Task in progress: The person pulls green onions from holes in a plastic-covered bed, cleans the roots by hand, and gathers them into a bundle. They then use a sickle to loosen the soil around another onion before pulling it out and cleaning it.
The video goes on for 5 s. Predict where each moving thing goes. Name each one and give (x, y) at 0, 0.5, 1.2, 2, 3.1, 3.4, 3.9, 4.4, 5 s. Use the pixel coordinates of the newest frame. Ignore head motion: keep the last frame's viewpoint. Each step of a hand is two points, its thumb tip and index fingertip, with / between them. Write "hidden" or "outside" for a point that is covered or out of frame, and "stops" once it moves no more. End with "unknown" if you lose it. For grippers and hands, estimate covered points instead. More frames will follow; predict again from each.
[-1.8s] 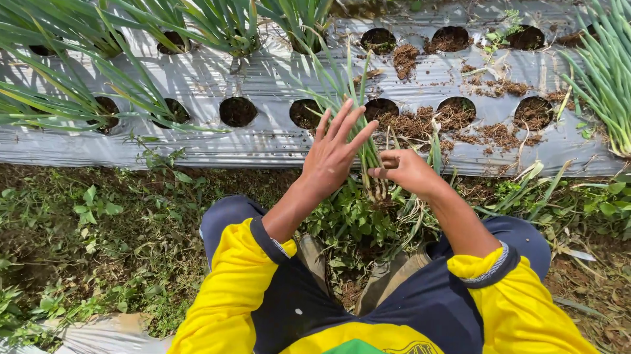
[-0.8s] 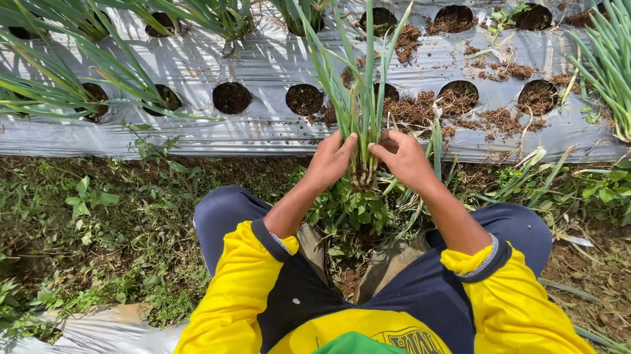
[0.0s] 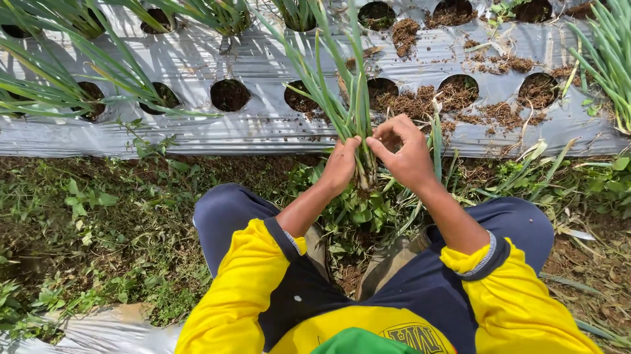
bunch of green onions with roots: (354, 110) (359, 109) (362, 107) (363, 109) (346, 108) (315, 97) (341, 107) (350, 116) (349, 118)
left hand: (361, 133)/(358, 130) (362, 139)/(380, 150) (364, 134)/(348, 120) (363, 136)/(349, 127) (346, 113)/(333, 111) (319, 116)/(332, 114) (353, 127)/(350, 118) (368, 134)/(360, 145) (362, 136)/(355, 141)
right hand: (369, 140)/(375, 138) (366, 143)/(370, 139) (371, 148)/(380, 134) (377, 142)/(376, 136) (363, 156)/(369, 154) (364, 173)/(371, 174) (372, 148)/(379, 138) (371, 147)/(376, 142) (377, 145)/(376, 142)

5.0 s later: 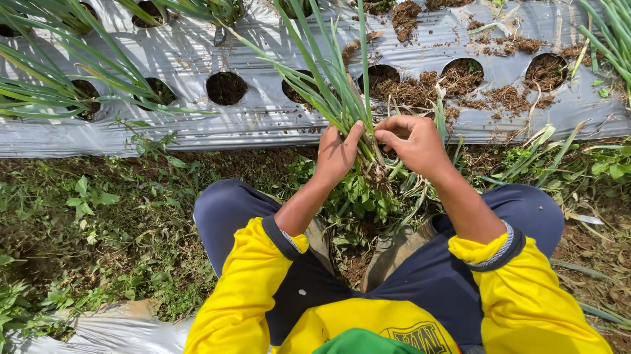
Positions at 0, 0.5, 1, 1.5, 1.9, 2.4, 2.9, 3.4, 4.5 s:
bunch of green onions with roots: (347, 106) (328, 100) (290, 92) (302, 95) (311, 93) (292, 90) (337, 104) (343, 105) (352, 106)
left hand: (361, 125)/(354, 130) (343, 93)/(338, 110) (301, 97)/(331, 105) (313, 101)/(340, 112) (315, 102)/(338, 114) (306, 96)/(310, 97) (356, 109)/(327, 109) (374, 119)/(349, 109) (382, 118)/(344, 108)
right hand: (377, 134)/(376, 131) (372, 141)/(371, 141) (382, 171)/(384, 176) (357, 164)/(372, 162) (361, 177)/(364, 182) (382, 158)/(395, 173) (376, 132)/(381, 151) (362, 151)/(363, 145) (369, 142)/(374, 139)

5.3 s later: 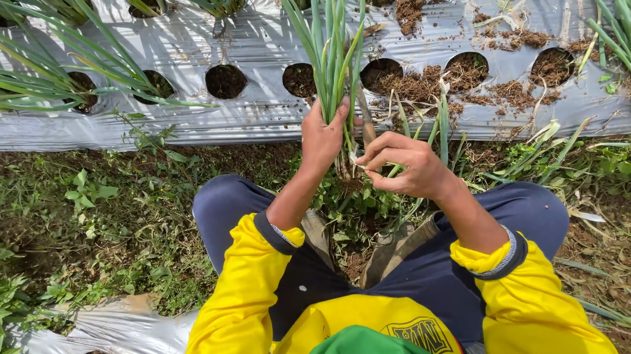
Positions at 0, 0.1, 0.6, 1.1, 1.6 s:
bunch of green onions with roots: (331, 84) (321, 81) (295, 76) (323, 76) (354, 95)
left hand: (348, 100)/(346, 93) (335, 97)/(334, 90) (307, 86)/(314, 88) (339, 85)/(318, 89) (361, 109)/(340, 102)
right hand: (366, 169)/(365, 169) (366, 173)/(366, 175) (366, 196)/(370, 197) (380, 150)/(375, 146) (370, 145)/(375, 132)

